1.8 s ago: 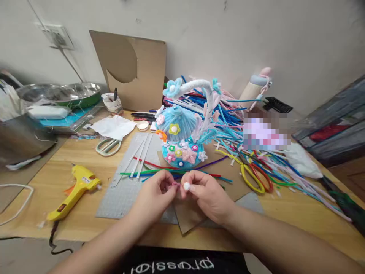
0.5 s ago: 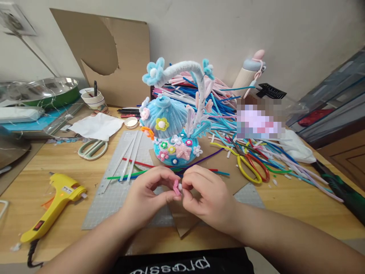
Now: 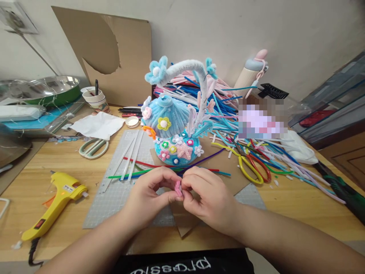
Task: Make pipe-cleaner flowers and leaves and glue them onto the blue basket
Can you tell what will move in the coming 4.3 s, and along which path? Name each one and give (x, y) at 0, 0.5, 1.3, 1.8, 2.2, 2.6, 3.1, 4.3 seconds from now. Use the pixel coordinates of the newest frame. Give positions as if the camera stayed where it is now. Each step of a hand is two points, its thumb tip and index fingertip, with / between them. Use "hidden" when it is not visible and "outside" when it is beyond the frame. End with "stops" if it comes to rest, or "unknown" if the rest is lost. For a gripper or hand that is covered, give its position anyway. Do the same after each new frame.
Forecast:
pink pipe-cleaner flower: (179, 189) (177, 183) (179, 179) (179, 179) (180, 177) (178, 178) (177, 180) (175, 182)
left hand: (185, 195)/(181, 187) (178, 191)/(176, 179) (178, 180)/(173, 181) (178, 180)/(174, 182) (181, 182)/(177, 187) (180, 180)/(174, 186) (179, 178)/(176, 178) (180, 179)/(177, 184)
right hand: (185, 189)/(183, 198) (181, 179)/(177, 184) (177, 181)/(176, 180) (177, 179)/(177, 181) (177, 177)/(177, 180) (178, 176)/(177, 180) (175, 178)/(178, 186) (178, 181)/(182, 191)

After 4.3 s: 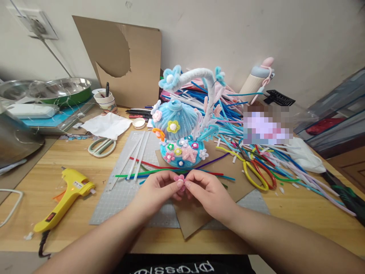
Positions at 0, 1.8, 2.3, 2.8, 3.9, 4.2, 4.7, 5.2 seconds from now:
pink pipe-cleaner flower: (181, 183) (210, 156) (208, 156) (207, 155) (185, 174) (181, 181) (180, 183) (176, 175)
small white bead: hidden (211, 155) (209, 156) (207, 155) (186, 173) (181, 181) (181, 183) hidden
right hand: (184, 182)/(188, 193) (213, 156)/(212, 165) (212, 156)/(211, 164) (211, 155)/(210, 164) (191, 172)/(192, 181) (186, 179)/(188, 188) (185, 183)/(186, 192) (182, 180)/(182, 184)

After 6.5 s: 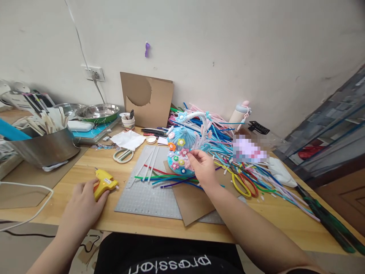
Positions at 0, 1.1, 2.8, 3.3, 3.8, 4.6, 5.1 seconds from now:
pink pipe-cleaner flower: (185, 153) (186, 153) (179, 203) (172, 199) (171, 193) (199, 158) (196, 155)
yellow hot glue gun: (104, 183) (123, 191) (133, 209) (133, 209) (111, 180) (97, 184) (97, 184)
left hand: (107, 188)/(99, 181) (132, 190)/(136, 195) (132, 211)/(138, 227) (138, 213)/(134, 221) (119, 187)/(116, 191) (175, 160)/(174, 152) (178, 149)/(176, 148)
right hand: (188, 154)/(188, 155) (190, 153)/(189, 154) (188, 203)/(182, 205) (179, 200)/(175, 198) (178, 195)/(174, 194) (205, 159)/(204, 158) (203, 154)/(202, 156)

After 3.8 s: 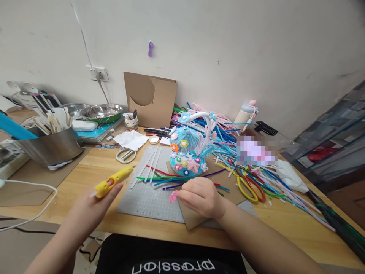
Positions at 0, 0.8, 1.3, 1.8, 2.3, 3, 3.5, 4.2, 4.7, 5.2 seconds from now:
pink pipe-cleaner flower: (173, 196) (203, 160) (200, 156) (192, 152) (189, 151) stops
yellow hot glue gun: (113, 181) (99, 186) stops
left hand: (121, 188)/(118, 192) (178, 162)/(177, 153) (181, 150)/(179, 149) (179, 145)/(181, 144) (180, 146)/(182, 146) (181, 146)/(184, 147) (180, 147)/(183, 147) (181, 148)/(183, 149) stops
right hand: (181, 198)/(177, 197) (209, 161)/(208, 160) (207, 156)/(206, 158) (198, 151)/(198, 154) (196, 150)/(196, 152) (196, 149)/(196, 152) (194, 152)/(196, 151) (190, 150)/(194, 151) (193, 150)/(195, 152) (197, 151)/(199, 150)

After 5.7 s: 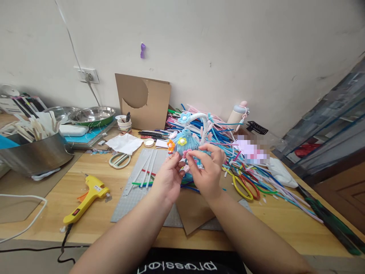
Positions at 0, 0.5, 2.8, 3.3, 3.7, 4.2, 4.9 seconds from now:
left hand: (179, 152)/(180, 153) (180, 151)/(180, 153) (164, 161)/(164, 160) (163, 164)/(158, 152) (164, 168)/(157, 157) (168, 173)/(161, 160) (168, 171)/(162, 160)
right hand: (190, 157)/(188, 153) (189, 154)/(189, 153) (207, 147)/(200, 148) (207, 151)/(203, 151) (207, 152)/(202, 150) (207, 149)/(200, 147) (209, 148)/(202, 149)

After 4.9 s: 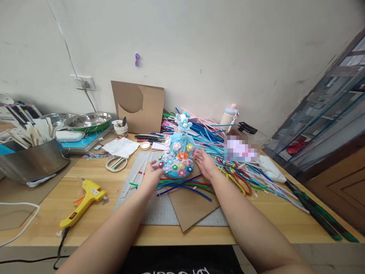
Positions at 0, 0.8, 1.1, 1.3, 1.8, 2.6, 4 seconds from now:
left hand: (164, 172)/(158, 162) (158, 164)/(156, 151) (159, 168)/(152, 159) (163, 172)/(157, 161) (162, 168)/(160, 155) (162, 166)/(158, 152) (162, 166)/(161, 152)
right hand: (203, 149)/(196, 150) (205, 148)/(199, 154) (208, 147)/(197, 150) (206, 147)/(196, 150) (209, 146)/(200, 150) (210, 145)/(200, 151) (204, 146)/(193, 150)

